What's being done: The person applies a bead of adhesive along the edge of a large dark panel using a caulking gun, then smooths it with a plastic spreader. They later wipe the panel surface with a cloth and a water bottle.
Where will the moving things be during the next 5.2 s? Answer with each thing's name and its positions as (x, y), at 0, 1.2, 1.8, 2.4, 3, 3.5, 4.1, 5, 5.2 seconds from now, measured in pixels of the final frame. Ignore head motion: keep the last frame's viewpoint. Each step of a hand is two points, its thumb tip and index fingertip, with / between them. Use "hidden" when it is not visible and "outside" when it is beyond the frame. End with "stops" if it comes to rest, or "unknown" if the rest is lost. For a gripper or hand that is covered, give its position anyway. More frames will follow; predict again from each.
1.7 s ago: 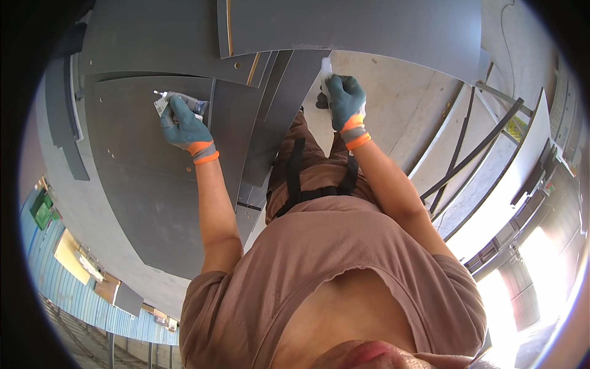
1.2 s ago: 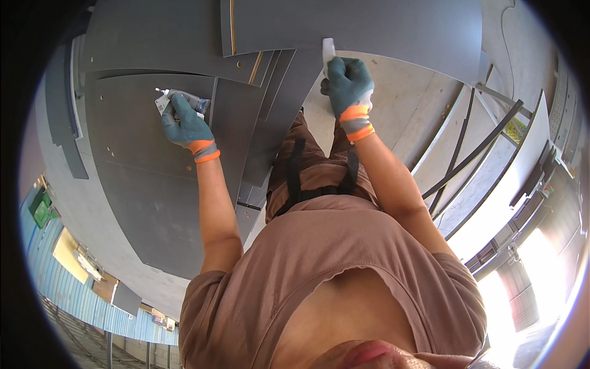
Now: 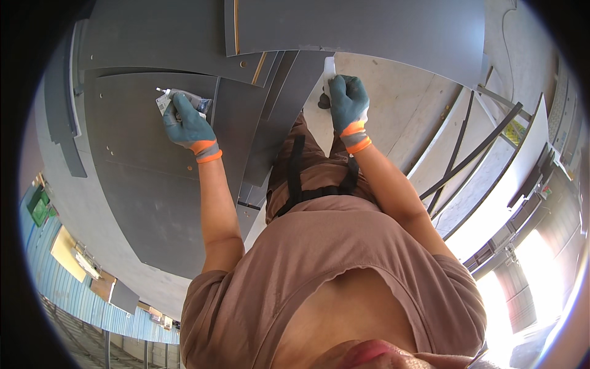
narrow silver spreader blade: (330, 75) (353, 62) (334, 74) (311, 51) (369, 61) (351, 70) (340, 77) (388, 69) (373, 72)
right hand: (335, 77)/(331, 81) (354, 68)/(353, 73) (339, 77)/(336, 81) (316, 56)/(322, 60) (369, 68)/(373, 74) (359, 66)/(353, 68) (344, 78)/(340, 81) (387, 76)/(387, 79) (371, 81)/(374, 84)

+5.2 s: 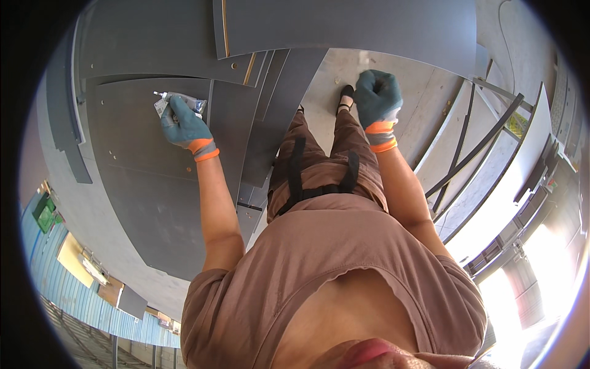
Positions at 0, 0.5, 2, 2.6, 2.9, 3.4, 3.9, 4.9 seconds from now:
narrow silver spreader blade: (364, 66) (307, 90) (293, 68) (309, 89) (320, 83) (321, 78) (326, 58) (319, 61)
right hand: (363, 75)/(366, 78) (314, 95)/(317, 98) (302, 69)/(300, 74) (312, 93)/(313, 96) (323, 81)/(319, 85) (324, 83)/(322, 86) (330, 55)/(326, 63) (326, 64)/(323, 71)

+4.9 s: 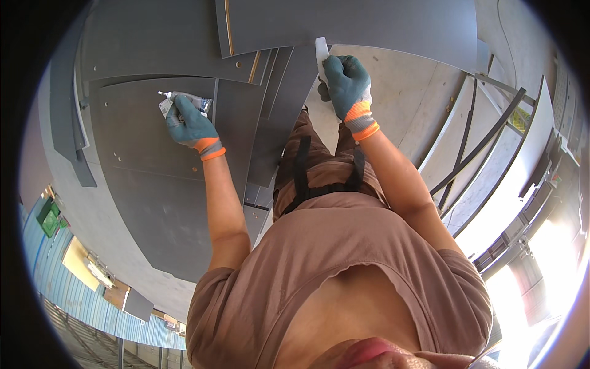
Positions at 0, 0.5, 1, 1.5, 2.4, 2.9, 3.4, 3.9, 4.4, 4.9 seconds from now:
narrow silver spreader blade: (323, 58) (323, 74) (329, 68) (316, 59) (319, 73) (321, 70) (305, 66) (306, 61) (302, 57) (346, 52)
right hand: (329, 61)/(327, 68) (329, 73)/(325, 80) (335, 66)/(331, 72) (323, 59)/(318, 67) (325, 72)/(322, 80) (326, 69)/(323, 75) (312, 66)/(310, 74) (313, 61)/(311, 70) (308, 60)/(310, 69) (351, 57)/(351, 65)

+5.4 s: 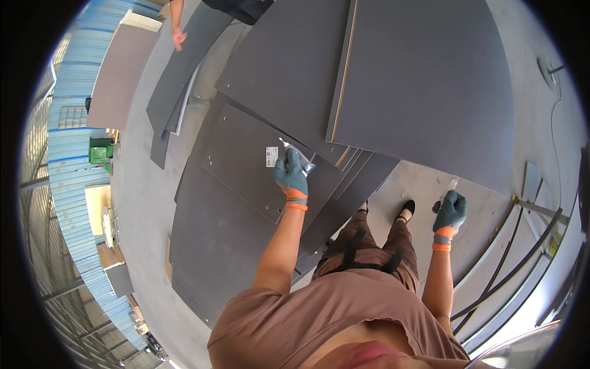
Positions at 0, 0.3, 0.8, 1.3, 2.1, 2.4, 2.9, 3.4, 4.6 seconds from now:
gray adhesive tube with white nozzle: (298, 157) (362, 162) (441, 209) (371, 241) (351, 293) (341, 311) (223, 355) (202, 345) (318, 241)
narrow silver spreader blade: (451, 190) (448, 195) (487, 229) (420, 245) (389, 273) (382, 286) (333, 315) (326, 330) (438, 325)
crumpled white cloth: hidden (361, 182) (433, 233) hidden hidden hidden hidden hidden hidden
left hand: (294, 147)/(298, 147) (355, 153)/(358, 149) (444, 209)/(444, 195) (366, 236)/(372, 236) (339, 292)/(350, 289) (328, 311)/(339, 306) (219, 356)/(223, 352) (199, 344)/(202, 342) (300, 240)/(305, 239)
right hand: (453, 190)/(449, 194) (457, 192)/(448, 192) (486, 223)/(485, 229) (426, 235)/(411, 241) (386, 265)/(375, 276) (377, 278)/(371, 289) (326, 308)/(323, 314) (316, 324)/(316, 326) (445, 321)/(435, 315)

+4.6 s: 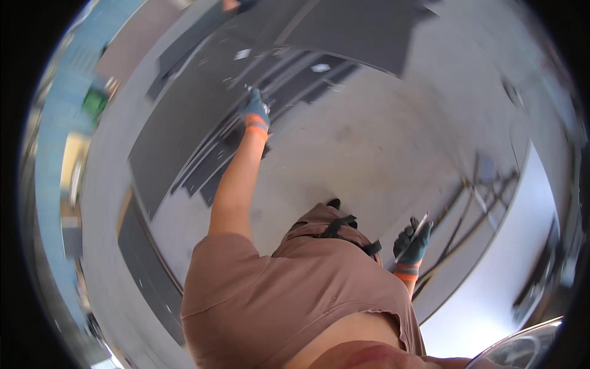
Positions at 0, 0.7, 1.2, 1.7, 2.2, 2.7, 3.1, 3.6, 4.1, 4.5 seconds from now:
gray adhesive tube with white nozzle: (257, 99) (86, 240) (73, 266) (102, 285) (375, 169) (502, 226) (511, 209) (516, 199) (527, 231) (539, 241)
narrow silver spreader blade: (418, 231) (391, 167) (361, 173) (354, 190) (462, 216) (514, 257) (501, 236) (529, 245) (522, 252) (529, 286)
crumpled white cloth: hidden hidden hidden hidden (364, 192) (500, 243) (506, 225) (511, 218) (523, 238) (530, 256)
left hand: (241, 89)/(246, 93) (92, 243)/(92, 241) (75, 268)/(75, 267) (104, 280)/(109, 281) (366, 154)/(370, 161) (503, 209)/(510, 223) (513, 194)/(518, 209) (516, 187)/(523, 200) (529, 222)/(528, 234) (545, 231)/(537, 242)
right hand: (427, 219)/(409, 214) (386, 135)/(365, 158) (341, 140)/(331, 170) (348, 153)/(324, 184) (472, 214)/(448, 200) (501, 276)/(519, 257) (486, 257)/(500, 227) (513, 268)/(536, 245) (510, 274)/(519, 255) (529, 295)/(526, 283)

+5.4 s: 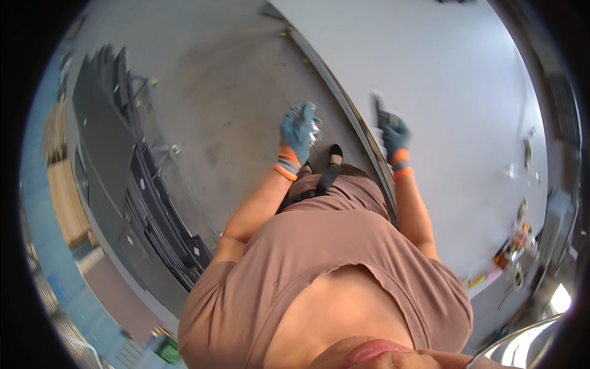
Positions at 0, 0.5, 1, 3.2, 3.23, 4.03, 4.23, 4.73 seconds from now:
gray adhesive tube with white nozzle: (380, 111) hidden hidden hidden hidden (522, 240) (522, 240) hidden
narrow silver spreader blade: (385, 120) hidden hidden hidden hidden (515, 238) (515, 238) hidden
crumpled white cloth: (313, 127) (287, 136) (252, 145) (283, 301) (278, 300) (314, 336) (315, 358) outside
left hand: (311, 106)/(314, 110) (280, 116)/(278, 117) (243, 134)/(241, 135) (278, 307)/(280, 304) (272, 306)/(273, 302) (310, 345)/(314, 345) (311, 366)/(316, 368) outside
right hand: (384, 120)/(383, 118) (447, 132)/(457, 135) (412, 88)/(419, 90) (252, 197)/(252, 188) (249, 194)/(248, 185) (257, 217)/(258, 212) (266, 219)/(268, 216) (279, 232)/(281, 227)

